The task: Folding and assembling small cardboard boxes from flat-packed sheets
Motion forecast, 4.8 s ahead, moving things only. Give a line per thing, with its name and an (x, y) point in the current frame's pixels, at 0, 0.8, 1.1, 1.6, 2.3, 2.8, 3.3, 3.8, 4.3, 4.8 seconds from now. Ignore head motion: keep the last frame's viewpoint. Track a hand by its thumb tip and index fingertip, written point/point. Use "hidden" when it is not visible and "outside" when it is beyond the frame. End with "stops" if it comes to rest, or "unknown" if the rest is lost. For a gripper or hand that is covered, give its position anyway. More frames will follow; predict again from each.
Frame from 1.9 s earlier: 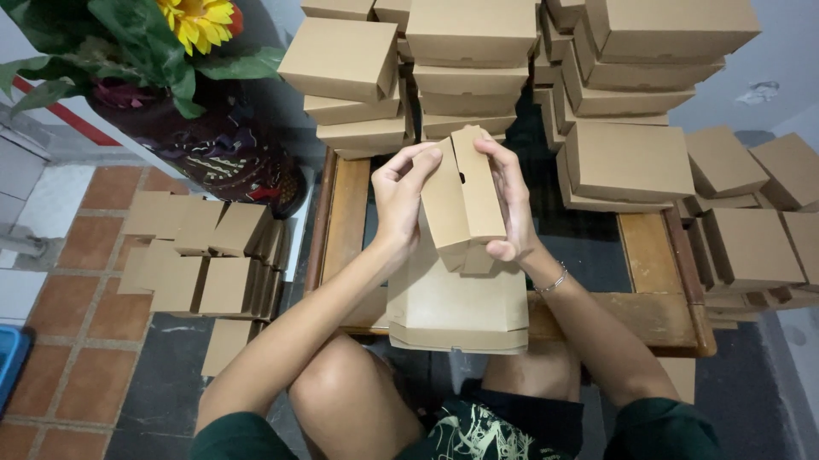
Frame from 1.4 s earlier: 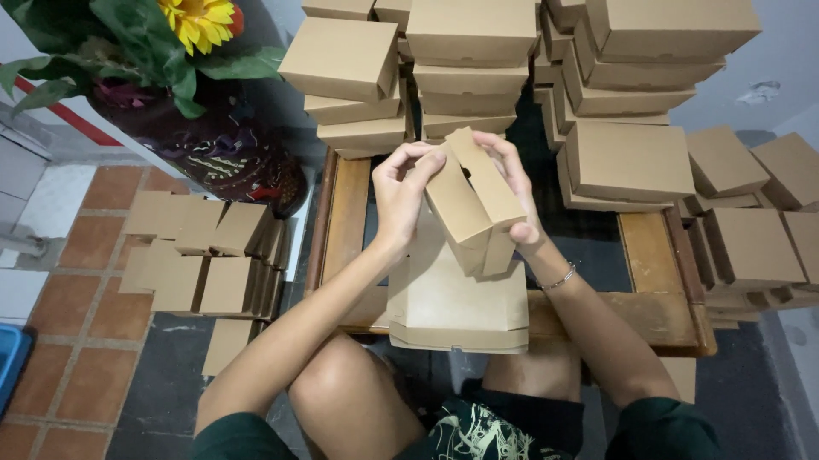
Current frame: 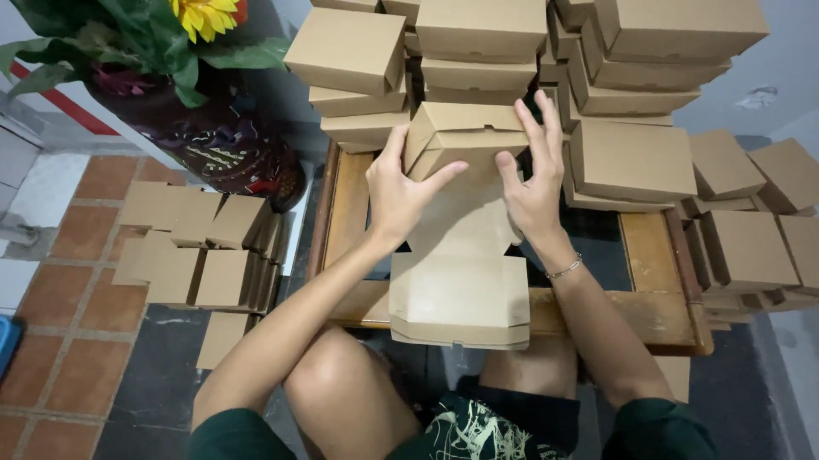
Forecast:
assembled brown cardboard box: (463, 141) (479, 148) (478, 151) (478, 145) (467, 147) (493, 157) (502, 154) (490, 145) (480, 143) (546, 140)
left hand: (470, 169)/(428, 128) (488, 183)/(442, 106) (476, 183)/(448, 138) (475, 168)/(425, 95) (470, 169)/(453, 115) (493, 194)/(459, 108) (481, 196)/(472, 139) (454, 169)/(437, 106) (467, 176)/(408, 102) (550, 188)/(497, 104)
right hand: (494, 149)/(514, 101) (489, 176)/(532, 111) (478, 177)/(498, 118) (485, 171)/(550, 112) (454, 175)/(493, 124) (457, 185)/(535, 122) (533, 153)/(545, 132) (509, 173)/(543, 115) (500, 182)/(554, 120) (617, 191)/(650, 130)

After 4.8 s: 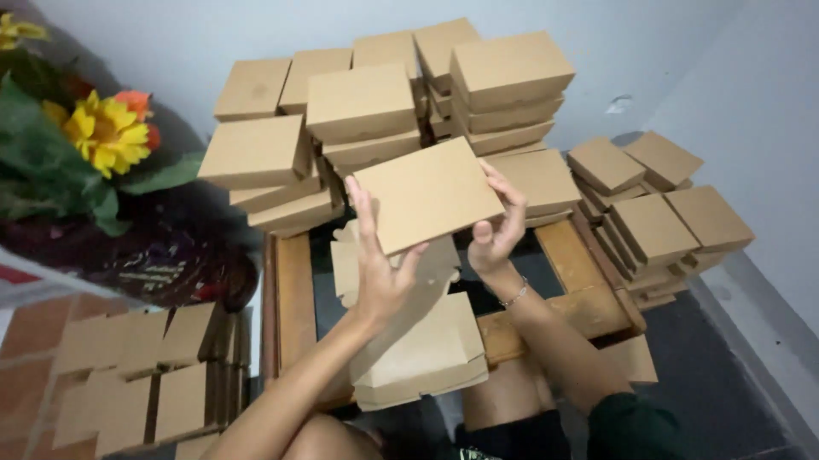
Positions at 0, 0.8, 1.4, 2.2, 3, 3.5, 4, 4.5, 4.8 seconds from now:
assembled brown cardboard box: (429, 194) (526, 160) stops
flat die-cut cardboard sheet: (412, 322) (412, 322) (412, 322) (412, 322) (412, 322) (412, 322) (395, 299) stops
left hand: (429, 238)/(360, 185) (516, 188)/(479, 146) (493, 194)/(457, 154) (372, 245)/(353, 218) (358, 240)/(353, 220) (358, 242)/(353, 220) (350, 246)/(353, 220) (336, 249)/(339, 217) (339, 248)/(339, 241)
right hand: (474, 227)/(487, 172) (576, 151)/(578, 136) (580, 181)/(612, 145) (385, 240)/(382, 215) (387, 237)/(381, 213) (395, 231)/(383, 208) (401, 228)/(394, 207) (408, 226)/(399, 208) (411, 225)/(410, 219)

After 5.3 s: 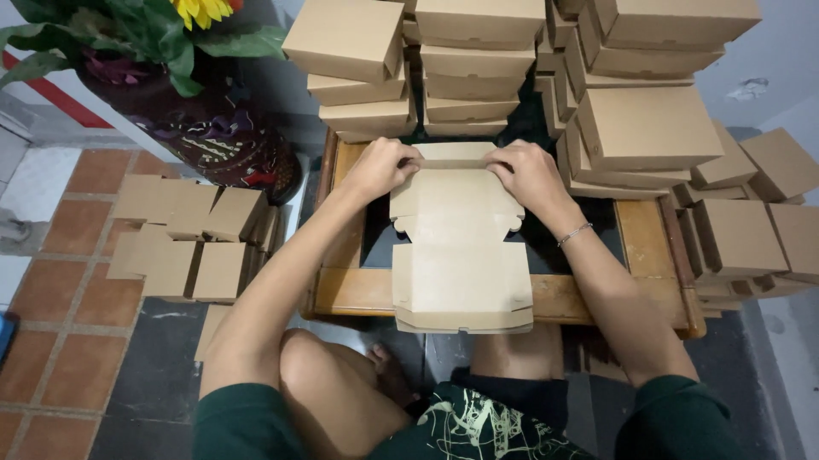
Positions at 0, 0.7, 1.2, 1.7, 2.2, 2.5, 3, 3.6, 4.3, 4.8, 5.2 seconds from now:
left hand: (417, 168)/(417, 170) (414, 172)/(420, 176) (436, 184)/(430, 181) (492, 238)/(485, 185) (509, 259)/(509, 204) (507, 260)/(508, 205) (503, 260)/(495, 219) (501, 257)/(494, 218) (465, 231)/(472, 194) (439, 206)/(443, 176) (437, 197)/(439, 176)
right hand: (491, 168)/(486, 165) (501, 172)/(483, 174) (487, 194)/(486, 180) (495, 184)/(486, 177) (484, 177)/(488, 174) (463, 175)/(474, 168) (421, 176)/(434, 154) (428, 180)/(453, 156) (474, 176)/(504, 173) (483, 174)/(510, 178) (486, 172)/(509, 179)

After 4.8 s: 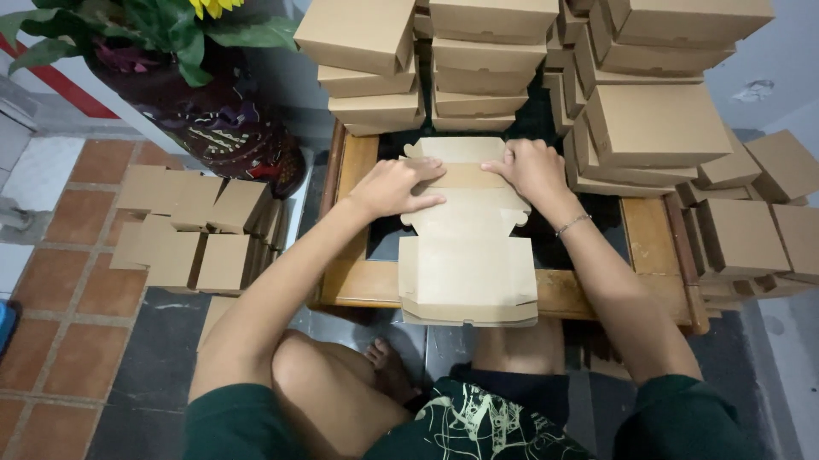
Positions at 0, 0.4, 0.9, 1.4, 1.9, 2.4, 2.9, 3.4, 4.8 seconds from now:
flat die-cut cardboard sheet: (466, 238) (463, 235) (462, 236) (462, 235) (462, 226) (462, 223) (452, 219) (460, 203) (458, 205)
left hand: (442, 200)/(445, 170) (440, 191)/(441, 170) (439, 178)/(439, 172) (437, 174)/(435, 165) (431, 158)/(424, 124) (429, 154)/(422, 149) (422, 152)/(416, 152) (419, 131)/(415, 134) (423, 107)/(454, 141)
right hand: (485, 169)/(512, 173) (488, 166)/(511, 173) (481, 178)/(505, 170) (495, 161)/(493, 161) (503, 141)/(505, 147) (503, 140)/(509, 122) (480, 159)/(481, 161) (476, 167)/(476, 168) (450, 216)/(456, 180)

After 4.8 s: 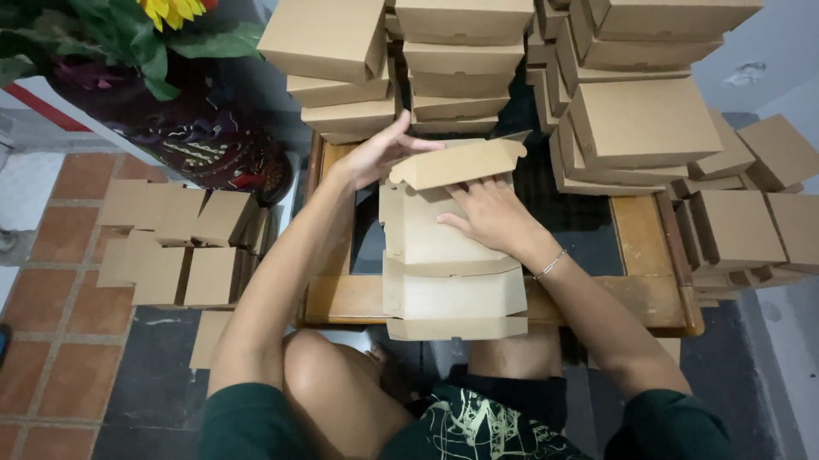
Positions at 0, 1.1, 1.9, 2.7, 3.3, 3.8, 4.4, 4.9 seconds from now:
left hand: (408, 109)/(442, 142) (478, 166)/(487, 169) (476, 198)/(495, 161) (462, 190)/(469, 160) (429, 191)/(430, 174) (429, 173)/(427, 168) (425, 175)/(423, 170) (435, 177)/(431, 174)
right hand: (440, 219)/(446, 181) (443, 244)/(448, 211) (427, 273)/(416, 221) (483, 170)/(481, 161) (480, 177)/(489, 168) (484, 167)/(487, 158) (484, 169)/(485, 164) (483, 174)/(485, 168)

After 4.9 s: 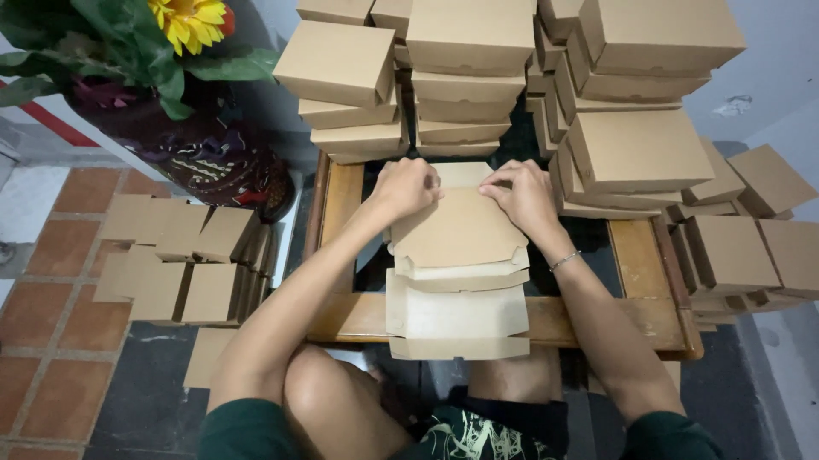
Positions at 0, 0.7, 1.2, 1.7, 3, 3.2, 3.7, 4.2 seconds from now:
left hand: (437, 196)/(433, 193) (450, 197)/(452, 198) (502, 264)/(501, 217) (501, 266)/(495, 230) (484, 273)/(484, 207) (473, 275)/(474, 200) (458, 277)/(458, 197) (456, 275)/(467, 198)
right hand: (482, 193)/(484, 188) (482, 190)/(488, 191) (473, 189)/(484, 188) (438, 192)/(455, 188) (467, 196)/(492, 195) (475, 195)/(497, 194) (485, 194)/(501, 191) (485, 191)/(501, 192)

